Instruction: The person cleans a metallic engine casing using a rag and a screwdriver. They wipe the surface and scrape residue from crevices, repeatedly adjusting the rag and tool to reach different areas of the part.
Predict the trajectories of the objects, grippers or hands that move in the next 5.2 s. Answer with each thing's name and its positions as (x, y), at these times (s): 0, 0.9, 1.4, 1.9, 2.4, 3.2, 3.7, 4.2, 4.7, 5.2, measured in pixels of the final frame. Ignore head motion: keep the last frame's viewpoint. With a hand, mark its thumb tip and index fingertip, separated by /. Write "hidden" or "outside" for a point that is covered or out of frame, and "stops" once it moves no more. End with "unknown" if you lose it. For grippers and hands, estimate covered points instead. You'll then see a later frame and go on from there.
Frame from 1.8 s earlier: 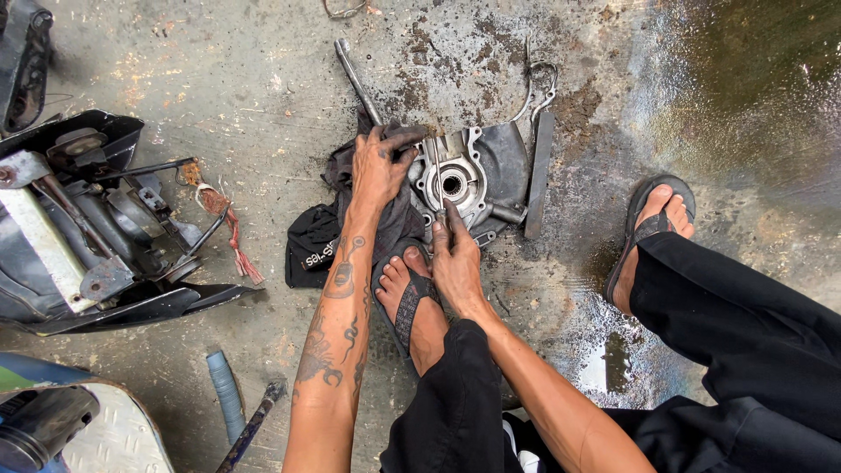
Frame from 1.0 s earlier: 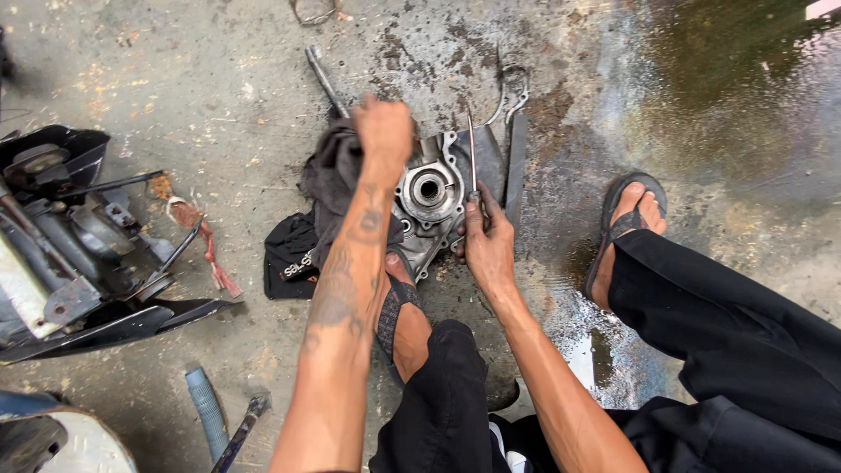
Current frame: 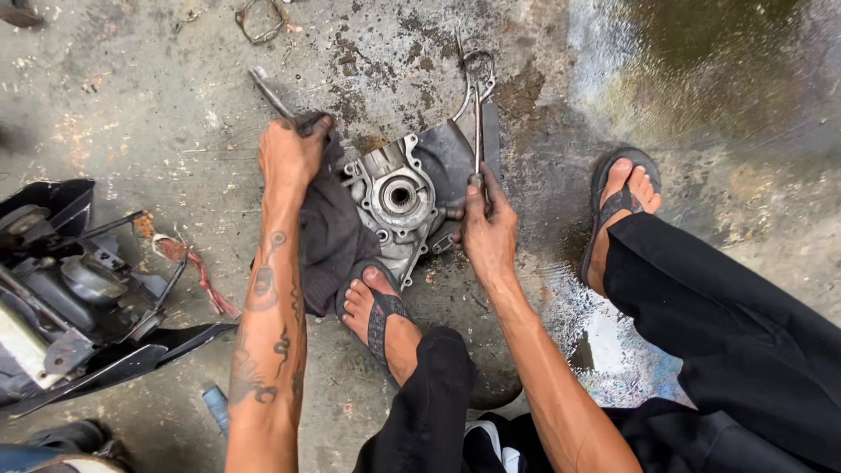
dark grey rag: (328, 217) (312, 199) (307, 195) (309, 193) (319, 217) (312, 195) (290, 195) (95, 380) (120, 412) (171, 391)
screwdriver: (477, 171) (464, 174) (464, 175) (467, 175) (444, 174) (449, 164) (447, 176) (438, 197) (460, 201) (432, 219)
left hand: (338, 133)/(329, 139) (381, 181)/(377, 168) (380, 155)/(357, 137) (380, 153)/(384, 137) (281, 192)/(275, 190) (282, 193)/(299, 192) (248, 177)/(243, 176) (211, 214)/(193, 200) (229, 248)/(198, 227) (268, 252)/(227, 222)
right hand: (472, 188)/(479, 168) (466, 200)/(469, 176) (466, 198)/(470, 174) (468, 195)/(471, 173) (451, 191)/(449, 175) (453, 179)/(451, 163) (455, 197)/(451, 177) (444, 225)/(440, 193) (465, 224)/(466, 193) (438, 237)/(443, 212)

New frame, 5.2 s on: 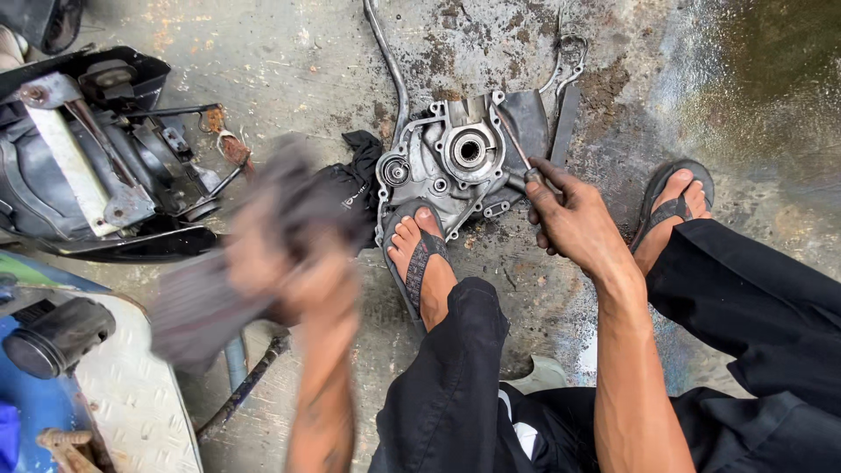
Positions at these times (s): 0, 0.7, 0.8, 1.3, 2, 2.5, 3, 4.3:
dark grey rag: (256, 256) (348, 205) (347, 213) (350, 211) (367, 195) (364, 199) (366, 198) (383, 189)
screwdriver: (526, 166) (541, 161) (546, 167) (557, 160) (543, 161) (541, 162) (547, 164) (555, 151)
left hand: (374, 153)/(352, 109) (425, 138)/(416, 139) (424, 155)/(414, 145) (429, 180)/(418, 145) (443, 162)/(432, 140) (460, 164)/(446, 145) (448, 152)/(438, 130) (465, 225)/(461, 200)
right hand: (531, 181)/(533, 164) (549, 181)/(543, 157) (556, 186)/(549, 165) (568, 177)/(560, 156) (550, 178)/(546, 158) (547, 181)/(539, 163) (552, 181)/(546, 164) (562, 170)/(555, 152)

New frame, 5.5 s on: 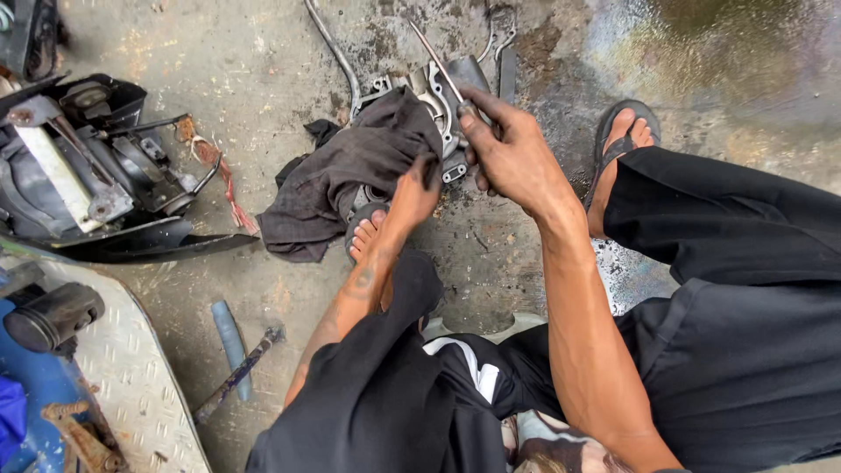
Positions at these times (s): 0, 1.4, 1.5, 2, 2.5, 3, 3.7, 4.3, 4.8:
dark grey rag: (348, 171) (342, 182) (339, 184) (317, 190) (271, 181) (330, 234) (310, 229) (310, 237) (321, 231)
screwdriver: (459, 99) (465, 91) (462, 93) (479, 91) (487, 87) (458, 100) (457, 94) (484, 119) (500, 97)
left hand: (431, 178)/(430, 153) (432, 207)/(430, 170) (438, 202)/(430, 169) (366, 181)/(377, 162) (206, 178)/(217, 176) (393, 209)/(380, 190) (319, 197)/(321, 200) (327, 203)/(331, 203) (354, 196)/(356, 196)
right hand: (463, 118)/(461, 83) (469, 115)/(469, 86) (467, 115)/(466, 87) (486, 110)/(483, 89) (495, 105)/(492, 81) (479, 113)/(472, 92) (465, 115)/(464, 109) (476, 142)/(491, 142) (494, 119)/(511, 120)

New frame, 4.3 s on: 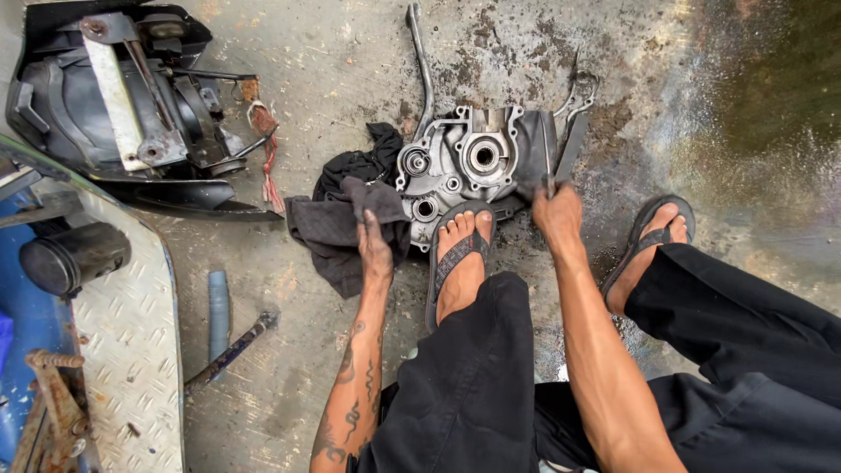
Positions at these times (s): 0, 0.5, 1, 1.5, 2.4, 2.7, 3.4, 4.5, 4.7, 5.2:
screwdriver: (548, 173) (566, 157) (568, 155) (586, 153) (614, 156) (619, 117) (419, 176) (335, 102) (346, 124) (334, 97)
left hand: (372, 207)/(369, 205) (394, 206)/(391, 204) (381, 211)/(381, 214) (356, 196)/(373, 198) (369, 206)/(381, 209) (367, 213)/(377, 207) (371, 207)/(381, 210) stops
right hand: (530, 191)/(540, 194) (550, 174)/(563, 179) (558, 172)/(579, 173) (414, 194)/(447, 182) (626, 181)/(648, 180) (644, 145)/(635, 152) (443, 186)/(452, 191) (339, 119)/(363, 132) (349, 143)/(375, 160) (334, 112)/(354, 131)

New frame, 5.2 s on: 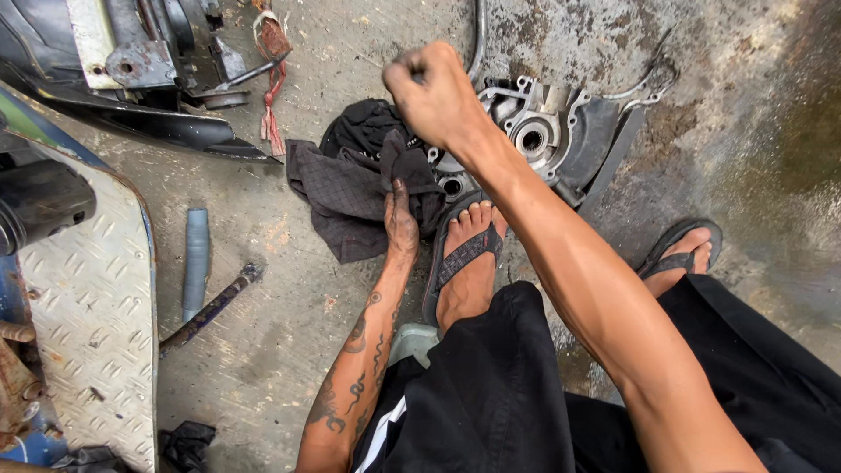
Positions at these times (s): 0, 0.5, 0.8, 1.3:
screwdriver: (413, 71) (388, 64) (393, 56) (395, 58)
left hand: (396, 182)/(401, 179) (437, 194)/(428, 196) (448, 193)/(440, 169) (411, 216)/(421, 199)
right hand: (389, 71)/(412, 105) (372, 65)/(390, 92) (370, 62)/(398, 84) (370, 66)/(390, 93)

